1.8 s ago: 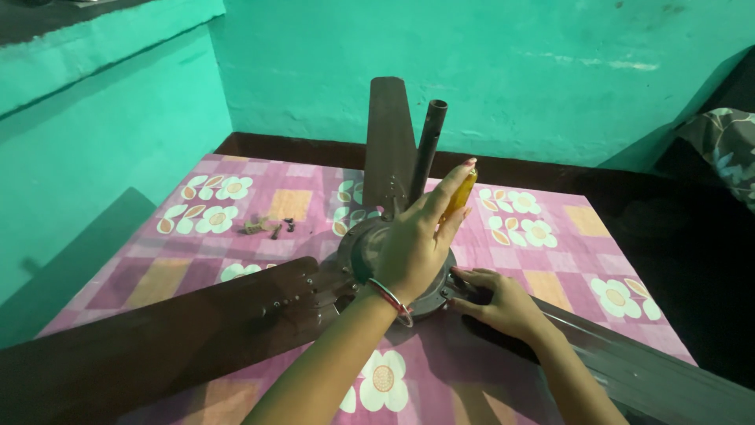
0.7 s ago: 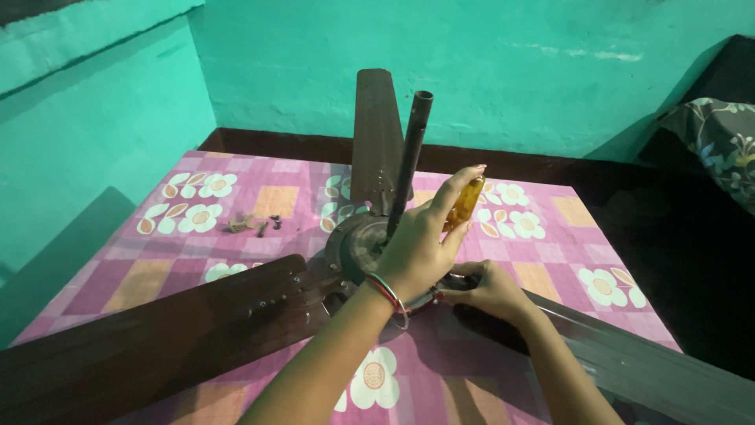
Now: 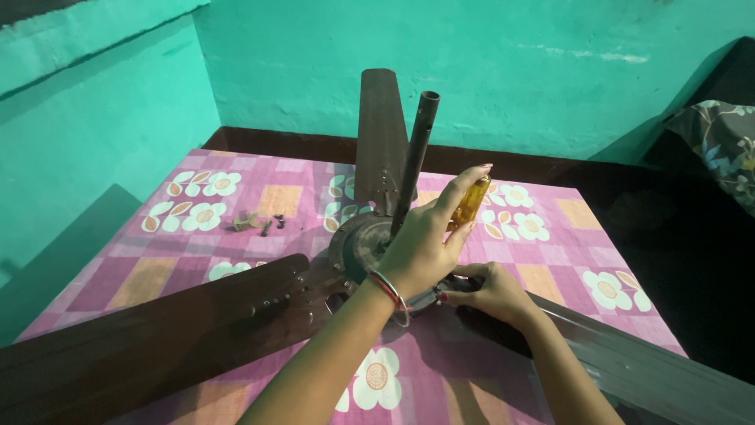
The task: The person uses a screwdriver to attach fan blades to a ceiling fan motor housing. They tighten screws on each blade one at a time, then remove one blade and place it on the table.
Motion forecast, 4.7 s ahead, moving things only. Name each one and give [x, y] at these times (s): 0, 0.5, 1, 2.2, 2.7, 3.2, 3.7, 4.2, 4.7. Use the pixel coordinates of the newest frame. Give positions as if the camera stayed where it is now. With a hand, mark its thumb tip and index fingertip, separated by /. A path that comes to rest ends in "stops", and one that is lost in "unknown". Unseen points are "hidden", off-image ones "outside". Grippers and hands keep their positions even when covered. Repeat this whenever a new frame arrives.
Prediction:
yellow-handled screwdriver: [462, 216] [464, 216] [465, 216] [480, 218] [471, 225] [464, 223] [467, 226] stops
left hand: [475, 224]/[482, 163] [476, 225]/[483, 164] [477, 224]/[486, 164] [489, 228]/[514, 170] [484, 234]/[502, 176] [478, 233]/[489, 169] [481, 231]/[488, 172] [484, 234]/[497, 175] [487, 236]/[490, 175]
right hand: [445, 300]/[448, 276] [444, 299]/[449, 276] [444, 300]/[450, 276] [447, 302]/[454, 270] [471, 345]/[462, 272] [470, 346]/[460, 272] [447, 324]/[451, 273] [448, 312]/[451, 276] [451, 301]/[445, 282]

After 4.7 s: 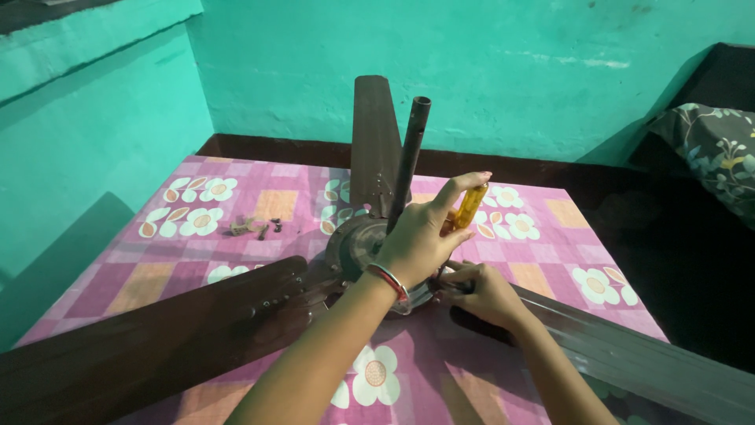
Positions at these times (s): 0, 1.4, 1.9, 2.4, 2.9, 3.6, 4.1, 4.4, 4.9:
yellow-handled screwdriver: [460, 224] [463, 224] [466, 221] [457, 215] [473, 221] [481, 219] [464, 219] stops
glossy brown fan blade: [623, 354] [620, 350] [619, 361] stops
left hand: [476, 234]/[478, 174] [478, 228]/[488, 171] [484, 213]/[496, 166] [477, 216]/[479, 161] [491, 228]/[511, 168] [489, 227]/[504, 178] [482, 221]/[492, 166] stops

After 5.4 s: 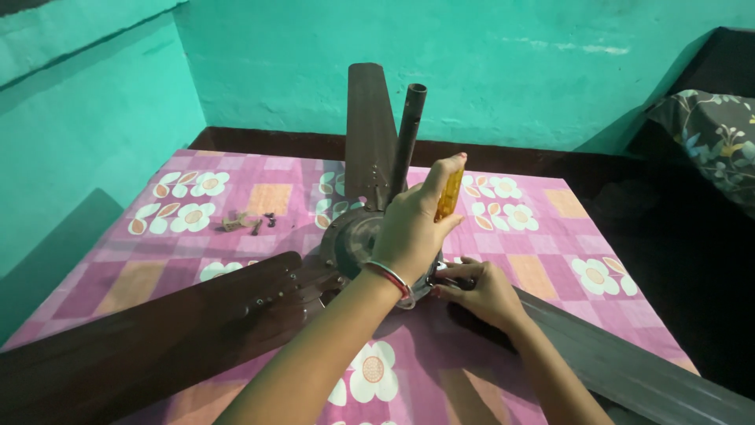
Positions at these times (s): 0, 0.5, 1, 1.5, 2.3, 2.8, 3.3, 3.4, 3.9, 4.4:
yellow-handled screwdriver: [444, 213] [465, 213] [468, 209] [470, 202] [465, 206] [472, 203] [454, 207] stops
glossy brown fan blade: [613, 361] [614, 361] [612, 365] [614, 366] [610, 371] [607, 371] [617, 376] [623, 372] [588, 301] [589, 298]
left hand: [468, 215]/[462, 156] [479, 214]/[490, 161] [479, 213]/[487, 160] [478, 203]/[495, 149] [476, 206]/[489, 153] [484, 209]/[488, 156] [472, 210]/[467, 153] stops
right hand: [437, 293]/[436, 274] [439, 291]/[438, 277] [438, 288]/[439, 274] [439, 288]/[438, 272] [439, 290]/[438, 272] [441, 291]/[444, 274] [490, 362]/[494, 272] [496, 358]/[491, 270] [489, 326]/[494, 268] [568, 318]/[615, 321]

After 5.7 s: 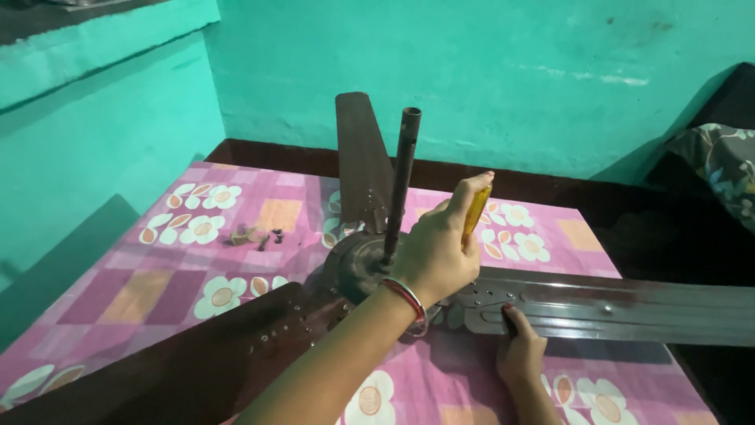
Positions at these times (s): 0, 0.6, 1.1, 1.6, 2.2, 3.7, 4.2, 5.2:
left hand: [470, 230]/[487, 175] [486, 230]/[488, 177] [474, 226]/[475, 169] [487, 232]/[490, 176] [481, 231]/[482, 175] [481, 224]/[481, 170] [483, 226]/[489, 173] [474, 216]/[478, 164]
right hand: [511, 333]/[506, 309] [511, 330]/[505, 308] [509, 333]/[504, 308] [512, 331]/[504, 307] [506, 322]/[502, 304] [507, 306]/[512, 304] [508, 333]/[502, 306] [506, 306]/[508, 303]

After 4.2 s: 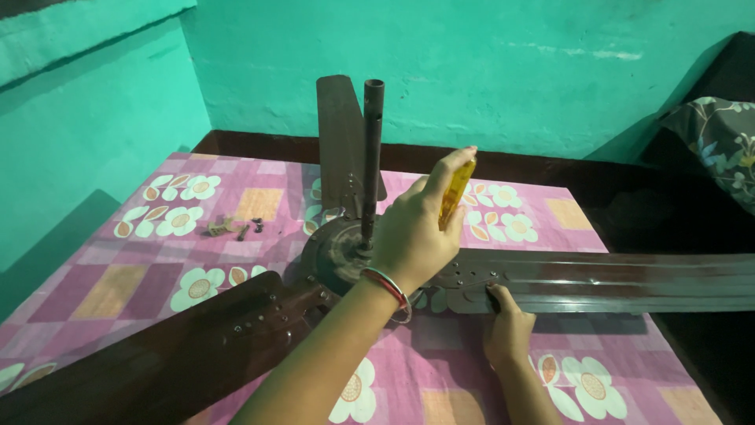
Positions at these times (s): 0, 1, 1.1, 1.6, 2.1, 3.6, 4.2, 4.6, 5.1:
yellow-handled screwdriver: [448, 210] [436, 206] [436, 206] [438, 206] [444, 207] [440, 207] [442, 208] [437, 208] [434, 203]
left hand: [464, 206]/[467, 150] [454, 197]/[455, 141] [458, 198]/[455, 143] [462, 201]/[459, 145] [462, 203]/[466, 145] [462, 202]/[459, 143] [461, 202]/[458, 143] [458, 198]/[458, 145] [454, 196]/[449, 141]
right hand: [498, 315]/[491, 289] [495, 289]/[497, 286] stops

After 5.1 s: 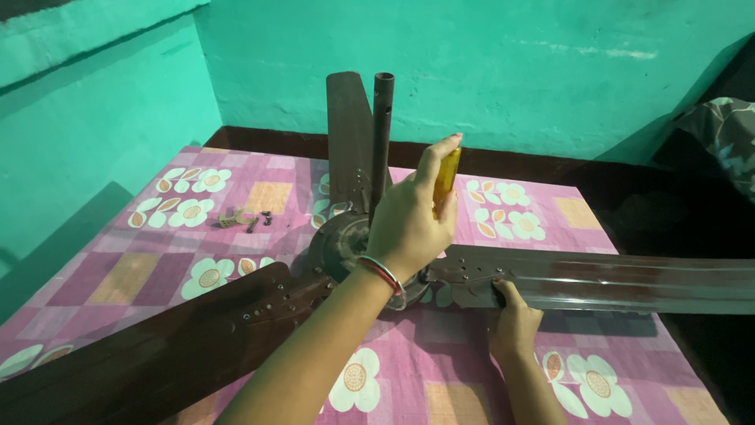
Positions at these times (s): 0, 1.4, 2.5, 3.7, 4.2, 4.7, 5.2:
left hand: [460, 192]/[457, 136] [471, 192]/[474, 142] [465, 186]/[466, 134] [462, 191]/[471, 132] [466, 189]/[470, 129] [471, 184]/[477, 132] [474, 186]/[478, 137]

